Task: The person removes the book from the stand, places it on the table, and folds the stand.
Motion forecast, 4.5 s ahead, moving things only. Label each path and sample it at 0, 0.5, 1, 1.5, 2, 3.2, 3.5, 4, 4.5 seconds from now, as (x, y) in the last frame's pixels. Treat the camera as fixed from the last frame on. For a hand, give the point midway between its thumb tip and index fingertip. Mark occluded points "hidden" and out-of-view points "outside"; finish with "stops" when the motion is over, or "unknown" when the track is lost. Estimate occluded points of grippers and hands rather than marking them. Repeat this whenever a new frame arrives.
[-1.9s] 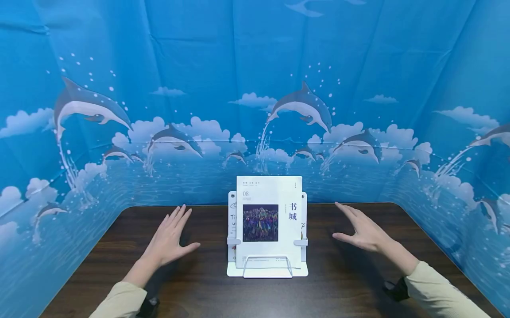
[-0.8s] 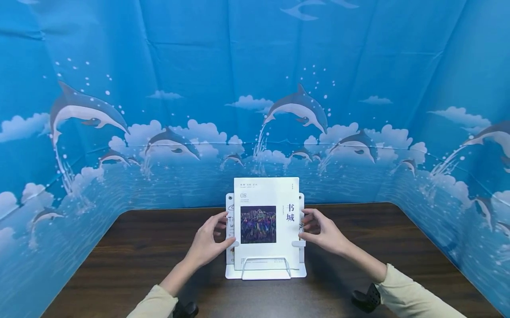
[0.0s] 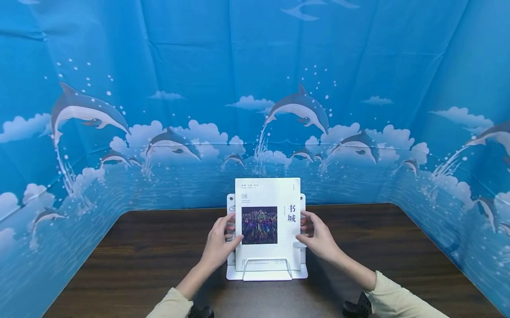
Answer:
white book with dark cover picture: (268, 223) (268, 224) (267, 224) (268, 223) (267, 223) (266, 221) (265, 219) (265, 213) (265, 203)
left hand: (233, 225) (232, 223) (232, 223) (232, 223) (232, 224) (230, 221) (229, 219) (228, 212) (227, 203)
right hand: (293, 225) (292, 223) (293, 223) (293, 222) (292, 221) (290, 220) (290, 217) (290, 210) (291, 202)

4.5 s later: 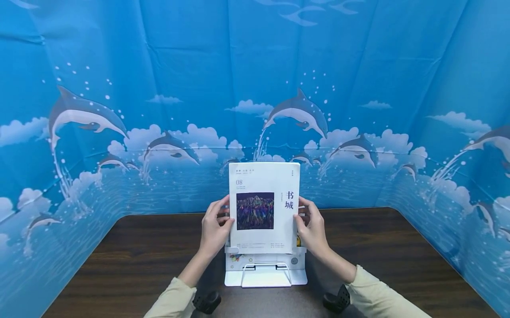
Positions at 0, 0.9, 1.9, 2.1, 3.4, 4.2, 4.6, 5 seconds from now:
white book with dark cover picture: (264, 208) (269, 199) (305, 210) (313, 213) (357, 240) (369, 258) (371, 263) (370, 265)
left hand: (226, 208) (229, 200) (266, 209) (273, 212) (318, 235) (331, 255) (334, 260) (336, 263)
right hand: (290, 206) (296, 198) (331, 201) (338, 203) (375, 227) (385, 244) (386, 249) (385, 254)

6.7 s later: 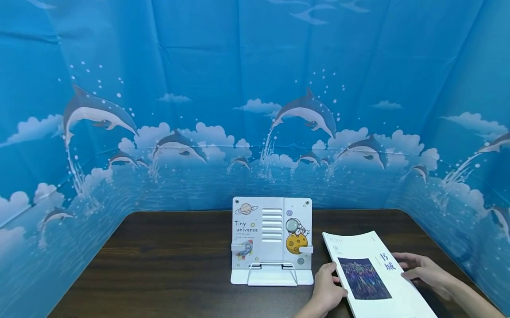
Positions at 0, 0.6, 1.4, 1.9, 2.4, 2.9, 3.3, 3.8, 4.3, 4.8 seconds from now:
right hand: (392, 267) (393, 269) (394, 271) (395, 273) (395, 270) (386, 252) (365, 244) (338, 234) (321, 228) (311, 222)

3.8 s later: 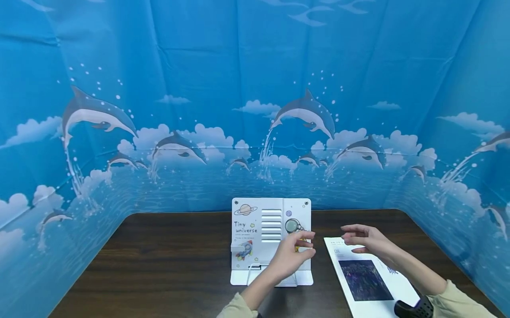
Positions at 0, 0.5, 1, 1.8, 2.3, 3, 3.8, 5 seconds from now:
left hand: (310, 244) (272, 225) (228, 218) (218, 234) (225, 232) (227, 230) (225, 237) (232, 251)
right hand: (338, 234) (320, 228) (310, 222) (299, 229) (304, 230) (304, 231) (302, 227) (298, 219)

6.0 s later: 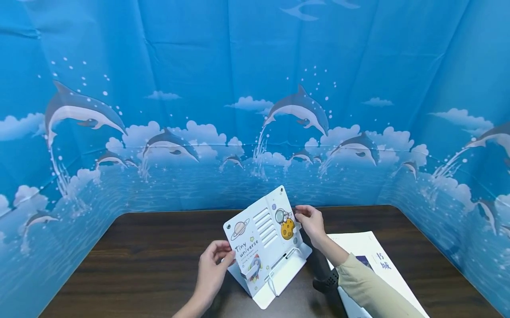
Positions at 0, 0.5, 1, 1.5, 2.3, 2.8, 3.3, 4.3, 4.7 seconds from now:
left hand: (226, 246) (225, 220) (225, 222) (225, 223) (225, 224) (224, 228) (226, 233) (240, 247) (249, 249)
right hand: (291, 211) (291, 239) (282, 260) (278, 261) (275, 260) (275, 259) (277, 257) (277, 252) (278, 249)

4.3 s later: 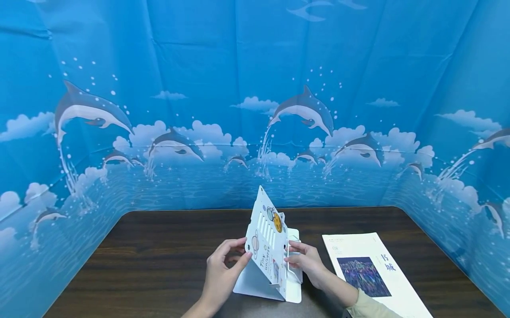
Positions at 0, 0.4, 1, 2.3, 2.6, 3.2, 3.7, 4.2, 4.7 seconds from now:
left hand: (245, 246) (254, 248) (258, 248) (249, 249) (237, 250) (235, 258) (246, 264) (248, 268) (249, 270)
right hand: (281, 252) (282, 249) (284, 248) (285, 242) (277, 238) (264, 249) stops

